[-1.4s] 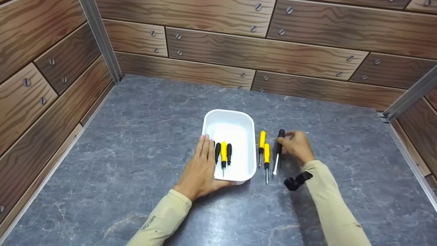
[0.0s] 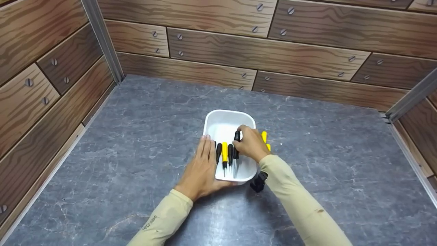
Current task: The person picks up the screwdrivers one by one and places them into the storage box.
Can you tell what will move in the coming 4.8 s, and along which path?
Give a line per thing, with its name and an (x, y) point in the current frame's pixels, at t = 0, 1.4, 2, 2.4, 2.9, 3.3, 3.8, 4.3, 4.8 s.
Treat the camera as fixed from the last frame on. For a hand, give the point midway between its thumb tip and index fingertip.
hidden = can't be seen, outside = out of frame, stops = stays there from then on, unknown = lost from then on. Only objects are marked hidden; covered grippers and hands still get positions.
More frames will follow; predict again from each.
large black-handled screwdriver: (236, 152) (237, 163) (236, 154) stops
yellow-handled screwdriver: (268, 148) (268, 148) (268, 148) (268, 148) (269, 162) (274, 167) (276, 149) (250, 139) (241, 150)
right hand: (242, 140) (241, 149) (252, 124) (282, 123) (274, 148) (275, 156) (282, 138) (257, 126) (245, 136)

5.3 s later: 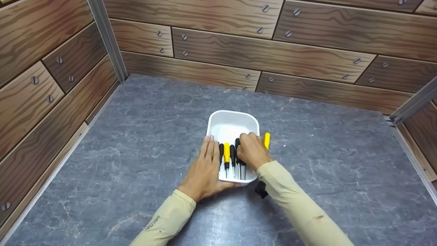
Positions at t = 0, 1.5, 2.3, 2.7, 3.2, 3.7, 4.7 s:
yellow-handled screwdriver: (267, 144) hidden (270, 149) (273, 157) (271, 136) (252, 141) (250, 168)
right hand: (248, 150) (265, 128) (273, 144) (276, 149) (278, 128) (258, 129) (251, 144)

